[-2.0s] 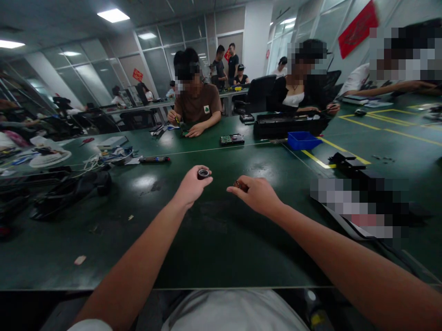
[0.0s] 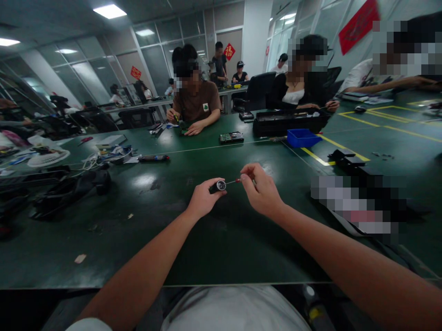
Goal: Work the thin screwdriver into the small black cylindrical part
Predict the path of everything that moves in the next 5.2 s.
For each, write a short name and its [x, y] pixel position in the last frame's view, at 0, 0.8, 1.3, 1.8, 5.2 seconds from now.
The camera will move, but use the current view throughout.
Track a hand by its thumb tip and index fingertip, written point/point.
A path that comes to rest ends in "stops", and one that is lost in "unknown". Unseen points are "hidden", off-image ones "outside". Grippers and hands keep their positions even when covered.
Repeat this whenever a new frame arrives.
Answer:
thin red-handled screwdriver: [238, 180] [239, 176] [241, 177] [243, 171] [238, 177]
small black cylindrical part: [218, 187] [215, 186] [215, 187] [210, 181] hidden
small round metal insert: [222, 186] [220, 184] [229, 195] [229, 195] hidden
left hand: [225, 192]/[225, 180] [221, 190]/[222, 179] [221, 191]/[221, 180] [220, 181]/[216, 179] unknown
right hand: [242, 176]/[239, 175] [248, 167]/[243, 171] [245, 169]/[242, 174] [249, 167]/[245, 168] [242, 172]/[239, 174]

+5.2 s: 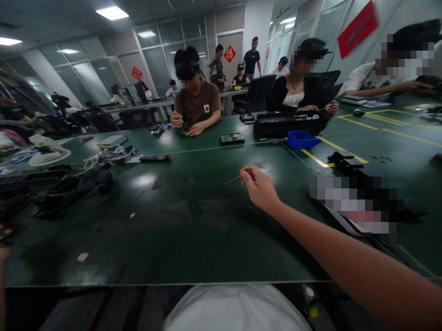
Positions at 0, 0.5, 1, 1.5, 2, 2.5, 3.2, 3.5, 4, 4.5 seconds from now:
thin red-handled screwdriver: [239, 177] [239, 177] [237, 178] [238, 188] [240, 177] [238, 180] [240, 181] [240, 181] [242, 178] [242, 176]
small black cylindrical part: hidden hidden [112, 177] [210, 179] [217, 187] stops
small round metal insert: hidden hidden hidden [210, 177] [220, 185] stops
right hand: [243, 172]/[240, 174] [242, 173]/[239, 175] [239, 176]/[237, 175] [235, 178]/[241, 184] [245, 170]/[244, 172] [239, 175]/[245, 181] [242, 175]/[237, 171] [243, 175]/[240, 172] [250, 164]/[247, 171] [250, 167]/[246, 170]

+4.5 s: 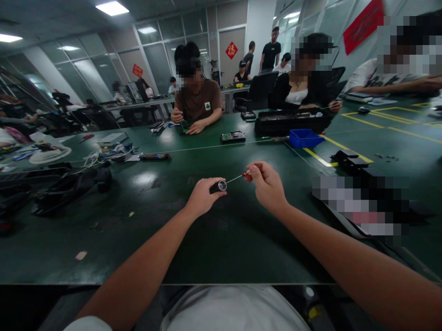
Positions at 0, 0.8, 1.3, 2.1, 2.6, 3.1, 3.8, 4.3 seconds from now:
small round metal insert: [222, 185] [224, 186] [223, 185] [223, 186] [223, 187] [223, 187] [225, 188] [228, 203]
right hand: [251, 166]/[247, 169] [246, 173]/[242, 173] [245, 173]/[242, 173] [249, 170]/[246, 171] stops

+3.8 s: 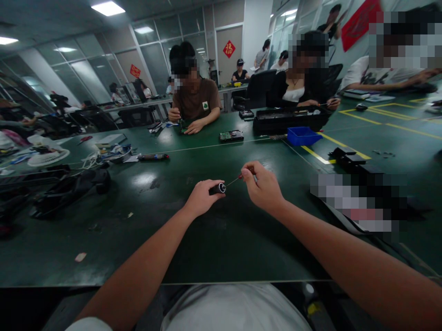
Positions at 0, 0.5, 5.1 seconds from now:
small round metal insert: [223, 188] [227, 202] hidden
left hand: [223, 194]/[225, 182] [222, 192]/[222, 181] [89, 193]/[91, 184]
right hand: [243, 170]/[241, 172] [244, 168]/[242, 171] [233, 177]/[237, 180]

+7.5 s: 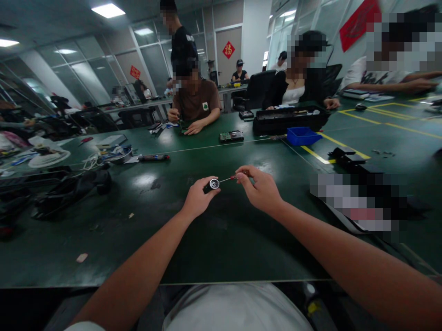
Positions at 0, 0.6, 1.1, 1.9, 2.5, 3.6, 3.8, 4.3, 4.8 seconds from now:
right hand: [239, 174]/[235, 174] [233, 180]/[239, 184] [239, 175]/[238, 175] [242, 169]/[240, 173] [241, 171]/[238, 173] [241, 166]/[241, 174] [241, 165]/[242, 175] [239, 168]/[241, 175] [239, 171]/[236, 179]

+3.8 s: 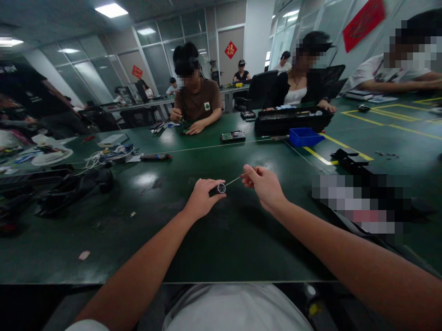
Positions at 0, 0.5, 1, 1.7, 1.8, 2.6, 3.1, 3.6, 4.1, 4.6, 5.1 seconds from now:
small black cylindrical part: [218, 189] [217, 189] [216, 188] [215, 185] [215, 186] [215, 187] [215, 186] [215, 187] [216, 188] [215, 188] [202, 175]
left hand: [225, 195]/[225, 182] [224, 194]/[224, 182] [222, 193]/[222, 181] [221, 189]/[221, 178] [221, 190]/[223, 179] [221, 192]/[222, 180] [221, 191]/[222, 180] [221, 191]/[221, 179] [222, 193]/[222, 181] [222, 193]/[222, 181] [207, 174]/[208, 170]
right hand: [244, 165]/[244, 175] [241, 169]/[243, 175] [241, 171]/[237, 179] [247, 167]/[242, 173] [248, 167]/[245, 174] [242, 171]/[239, 175] [242, 171]/[240, 173] [239, 174]/[236, 176] [246, 170]/[242, 172] stops

